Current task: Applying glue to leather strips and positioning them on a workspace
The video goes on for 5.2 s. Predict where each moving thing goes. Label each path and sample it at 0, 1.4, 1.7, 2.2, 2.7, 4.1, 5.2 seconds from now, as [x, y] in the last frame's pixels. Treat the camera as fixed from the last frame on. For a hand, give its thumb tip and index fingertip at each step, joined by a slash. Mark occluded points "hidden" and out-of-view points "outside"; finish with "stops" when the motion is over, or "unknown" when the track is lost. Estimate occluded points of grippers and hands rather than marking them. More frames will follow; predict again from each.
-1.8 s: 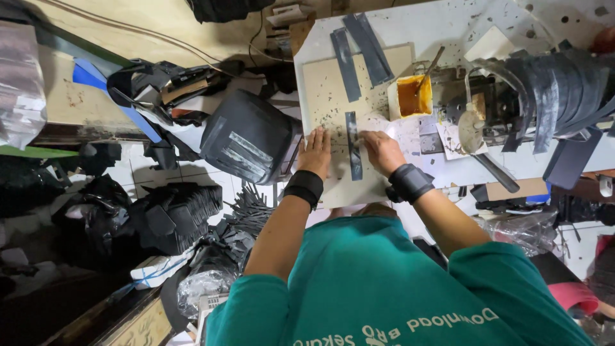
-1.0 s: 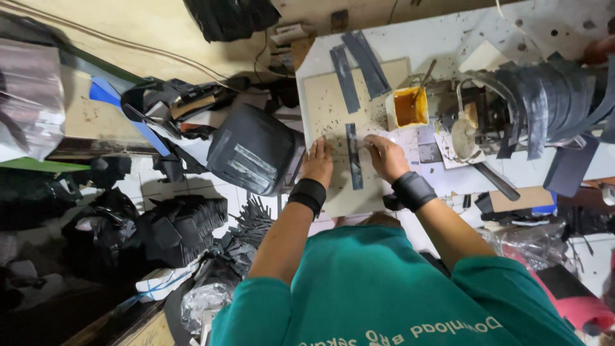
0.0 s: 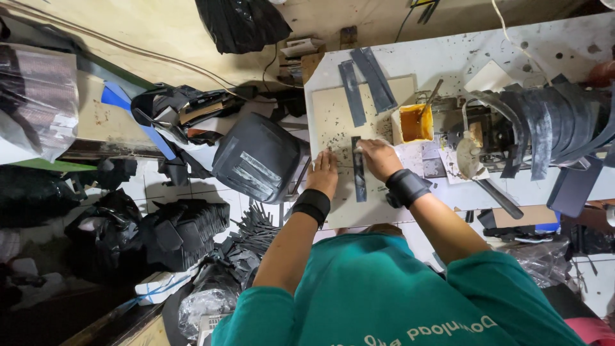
small glue brush: [359, 149] [415, 125] [409, 120] [420, 126] [374, 157] [360, 177] [359, 187]
right hand: [360, 149]/[357, 143] [420, 127]/[418, 122] [409, 120]/[408, 116] [426, 123]/[426, 117] [372, 155]/[370, 146] [363, 178]/[362, 176] [362, 190]/[360, 190]

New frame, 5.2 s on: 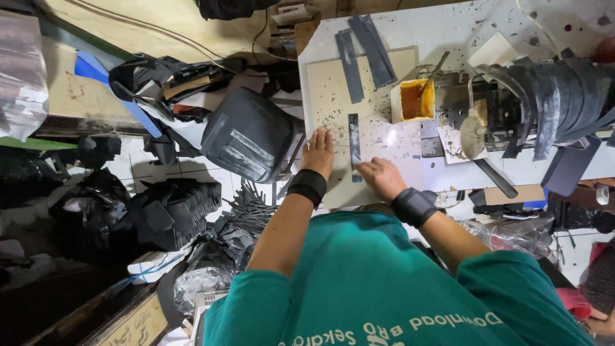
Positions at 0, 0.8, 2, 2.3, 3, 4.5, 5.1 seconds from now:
small glue brush: [357, 166] [368, 170] [361, 141] [374, 131] [364, 136] [379, 152] [370, 127]
left hand: [326, 157]/[328, 133] [327, 177]/[327, 134] [325, 167]/[328, 136] [328, 176]/[328, 134] [327, 176]/[328, 136] [351, 144]/[349, 123] [345, 157]/[340, 127]
right hand: [360, 170]/[359, 170] [370, 169]/[368, 165] [363, 141]/[363, 140] [375, 138]/[373, 129] [366, 141]/[366, 134] [383, 155]/[384, 148] [369, 129]/[369, 124]

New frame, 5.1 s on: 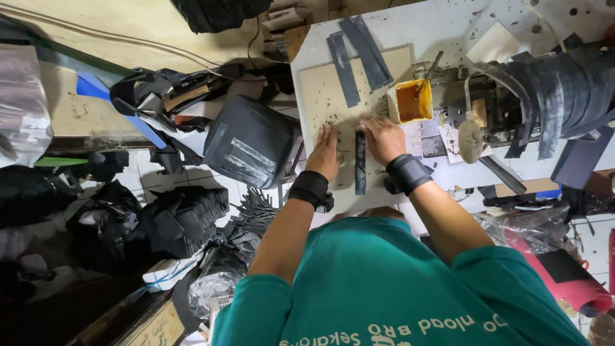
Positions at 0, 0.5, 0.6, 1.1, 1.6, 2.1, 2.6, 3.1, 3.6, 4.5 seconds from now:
small glue brush: [363, 128] [367, 139] [362, 157] [365, 153] hidden hidden hidden [343, 177] [339, 173] [339, 172]
dark leather strip: [360, 161] [360, 161] [360, 161] [360, 161] [362, 159] [369, 157] [364, 159] [253, 159] [255, 154] [242, 136]
left hand: [341, 158]/[334, 128] [340, 157]/[336, 120] [337, 157]/[337, 120] [336, 147]/[335, 124] [358, 138]/[356, 124] [366, 132]/[357, 130] [362, 138]/[363, 129] [259, 153]/[259, 142] [256, 151]/[256, 144] [238, 135]/[237, 130]
right hand: [362, 130]/[362, 125] [364, 143]/[363, 141] [364, 153]/[363, 152] [372, 156]/[369, 153] [376, 191]/[368, 184] [371, 192]/[360, 182] [367, 211]/[370, 187] [352, 175]/[349, 169] [346, 169]/[345, 165] [344, 171]/[342, 164]

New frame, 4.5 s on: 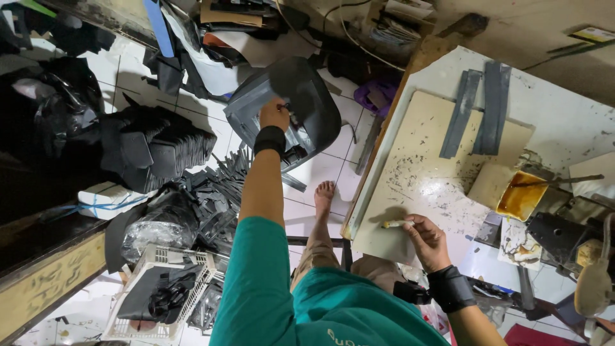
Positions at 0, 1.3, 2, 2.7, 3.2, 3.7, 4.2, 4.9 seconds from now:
small glue brush: [396, 224] [395, 224] [419, 233] [445, 243] [446, 239] [453, 230] [459, 240] [517, 218]
dark leather strip: [292, 117] [295, 116] [310, 137] stops
dark leather strip: [460, 113] [460, 113] [460, 113] [437, 123] [448, 136] [427, 205] [417, 216] [415, 222]
left hand: [282, 109]/[284, 103] [294, 116]/[289, 99] [430, 165]/[433, 145] [421, 164]/[432, 156] [433, 172]/[435, 174] [410, 234]/[407, 233] [402, 248]/[408, 237] [395, 222]/[409, 195]
right hand: [403, 226]/[404, 218] [404, 227]/[403, 219] [425, 236]/[425, 228] [453, 245]/[453, 237] [461, 240]/[461, 231] [461, 232]/[461, 224] [467, 243]/[469, 236] [518, 223]/[523, 219]

